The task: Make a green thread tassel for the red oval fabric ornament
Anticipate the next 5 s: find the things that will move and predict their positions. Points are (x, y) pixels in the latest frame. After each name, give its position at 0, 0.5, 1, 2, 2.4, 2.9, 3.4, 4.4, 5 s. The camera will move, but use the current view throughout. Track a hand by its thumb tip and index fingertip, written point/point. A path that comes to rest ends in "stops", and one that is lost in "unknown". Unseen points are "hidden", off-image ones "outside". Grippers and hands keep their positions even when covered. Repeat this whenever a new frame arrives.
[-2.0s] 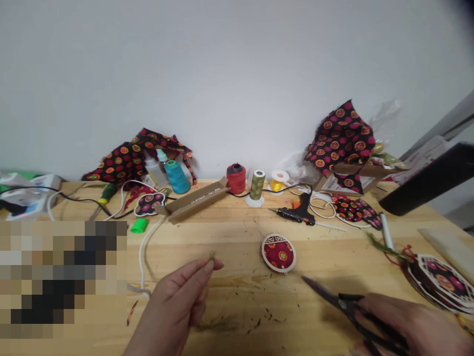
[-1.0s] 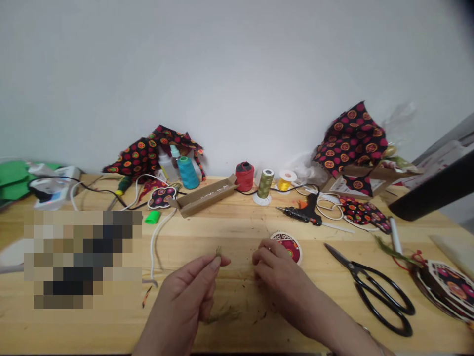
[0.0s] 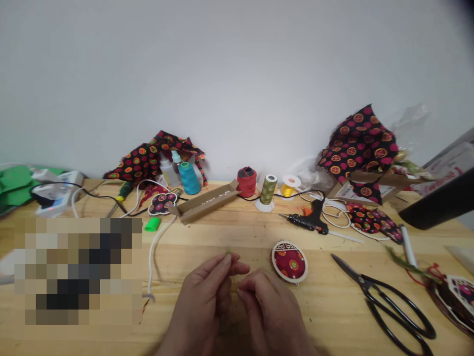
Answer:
green thread bundle: (228, 262) (231, 261) (237, 263) (248, 285) (247, 277) (250, 277) (249, 282) (256, 274) (238, 244)
left hand: (234, 255)/(238, 258) (237, 257)/(241, 261) (242, 264)/(245, 278) (256, 279)/(249, 313) (248, 275)/(258, 285) (254, 277)/(260, 285) (252, 277)/(252, 304) (263, 282)/(265, 296) (242, 238)/(243, 227)
right hand: (247, 291)/(240, 297) (246, 288)/(238, 292) (254, 265)/(248, 256) (250, 286)/(245, 274) (253, 270)/(255, 277) (252, 266)/(257, 275) (248, 278)/(244, 272) (257, 254)/(259, 263) (252, 237)/(240, 237)

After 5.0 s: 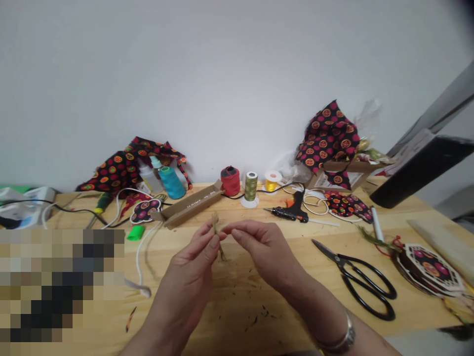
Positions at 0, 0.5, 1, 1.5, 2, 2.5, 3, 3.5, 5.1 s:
green thread bundle: (218, 240) (212, 234) (213, 238) (218, 243) (237, 252) (236, 250) (221, 237) (224, 240) (220, 280)
left hand: (221, 234)/(223, 224) (214, 227)/(216, 221) (205, 239)/(208, 238) (201, 255)/(203, 255) (207, 273)/(219, 277) (236, 234)/(244, 234) (226, 235)/(231, 245) (228, 235)/(235, 241) (223, 273)/(230, 276)
right hand: (231, 232)/(219, 234) (214, 242)/(202, 247) (228, 231)/(231, 238) (236, 220)/(238, 226) (235, 221)/(239, 227) (230, 228)/(234, 237) (234, 218)/(236, 224) (243, 170)/(243, 174) (363, 289)/(352, 274)

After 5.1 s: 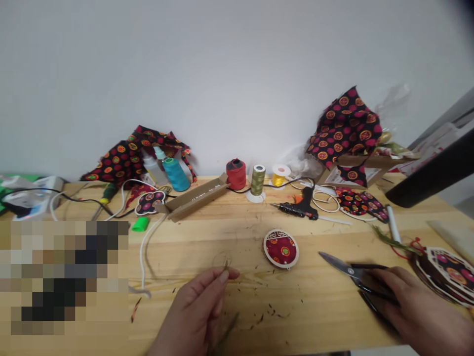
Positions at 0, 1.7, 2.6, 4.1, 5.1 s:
black scissors: (360, 278) (266, 313) (367, 299) (358, 267) (358, 267)
green thread bundle: (225, 277) (223, 285) (217, 276) (221, 257) (222, 249)
left hand: (228, 270)/(235, 273) (223, 282)/(228, 290) (220, 273)/(223, 272) (225, 255)/(232, 258) (228, 244)/(233, 250)
right hand: (377, 292)/(364, 275) (269, 347)/outside (367, 326)/(385, 327) (283, 279)/(282, 296) (249, 263)/(246, 247)

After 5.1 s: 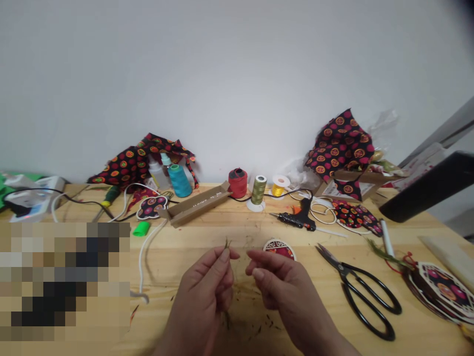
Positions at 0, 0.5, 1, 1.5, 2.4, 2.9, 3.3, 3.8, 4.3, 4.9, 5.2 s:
green thread bundle: (226, 255) (230, 258) (239, 263) (242, 266) (249, 278) (249, 274) (249, 273) (245, 272) (248, 275) (255, 270) (260, 265)
left hand: (231, 251)/(236, 257) (234, 252)/(240, 259) (247, 259)/(250, 272) (249, 264)/(251, 277) (255, 271)/(262, 292) (250, 271)/(260, 284) (252, 269)/(260, 280) (249, 269)/(252, 280) (254, 272)/(256, 294) (253, 271)/(265, 280) (254, 276)/(261, 295)
right hand: (251, 270)/(247, 255) (256, 267)/(257, 276) (250, 267)/(248, 280) (260, 249)/(252, 254) (249, 276)/(246, 268) (251, 266)/(257, 274) (251, 259)/(256, 269) (254, 260)/(242, 267) (249, 266)/(257, 280) (262, 243)/(268, 257) (274, 228)/(278, 241)

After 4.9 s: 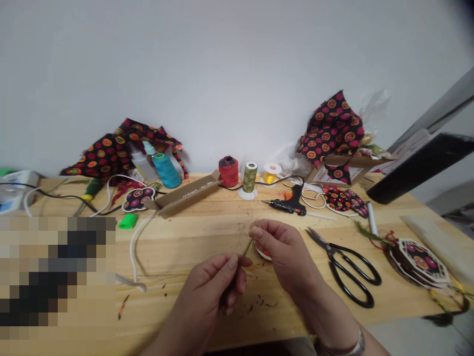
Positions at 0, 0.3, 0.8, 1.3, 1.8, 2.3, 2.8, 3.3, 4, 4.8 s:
green thread bundle: (244, 255) (248, 250) (253, 236) (234, 249) (235, 250) (224, 246) (213, 246) (228, 255) (234, 289) (233, 289)
left hand: (242, 255)/(253, 264) (243, 260)/(250, 277) (223, 244)/(234, 230) (236, 246)/(247, 235) (235, 250)/(243, 244) (223, 236)/(228, 233) (209, 237)/(214, 232) (199, 265)/(199, 280) (192, 262)/(199, 284) (241, 258)/(247, 264)
right hand: (250, 228)/(257, 242) (262, 213)/(266, 225) (254, 217)/(260, 230) (236, 233)/(241, 246) (237, 231)/(243, 244) (231, 228)/(221, 225) (230, 248)/(228, 258) (253, 228)/(255, 237) (243, 250)/(245, 262) (240, 258)/(243, 272)

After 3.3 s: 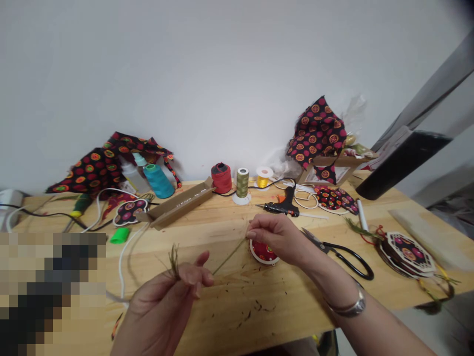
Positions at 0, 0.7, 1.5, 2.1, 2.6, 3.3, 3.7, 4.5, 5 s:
black scissors: (332, 250) (332, 250) (332, 250) (332, 250) (331, 254) (278, 298) (265, 294) (276, 292) (329, 272)
green thread bundle: (222, 263) (230, 297) (229, 297) (223, 293) (209, 310) (205, 310) (212, 313) stops
left hand: (193, 275)/(193, 291) (186, 274)/(194, 295) (235, 265)/(242, 270) (229, 269)/(234, 277) (214, 260)/(221, 260) (211, 257)/(217, 258) (228, 267)/(233, 268) (221, 266)/(226, 269) (208, 260)/(213, 259)
right hand: (246, 233)/(249, 242) (237, 256)/(240, 268) (235, 265)/(238, 279) (246, 236)/(238, 237) (344, 269)/(337, 262) (275, 334)/(268, 327) (253, 311)/(255, 313) (263, 329)/(278, 322) (329, 289)/(340, 291)

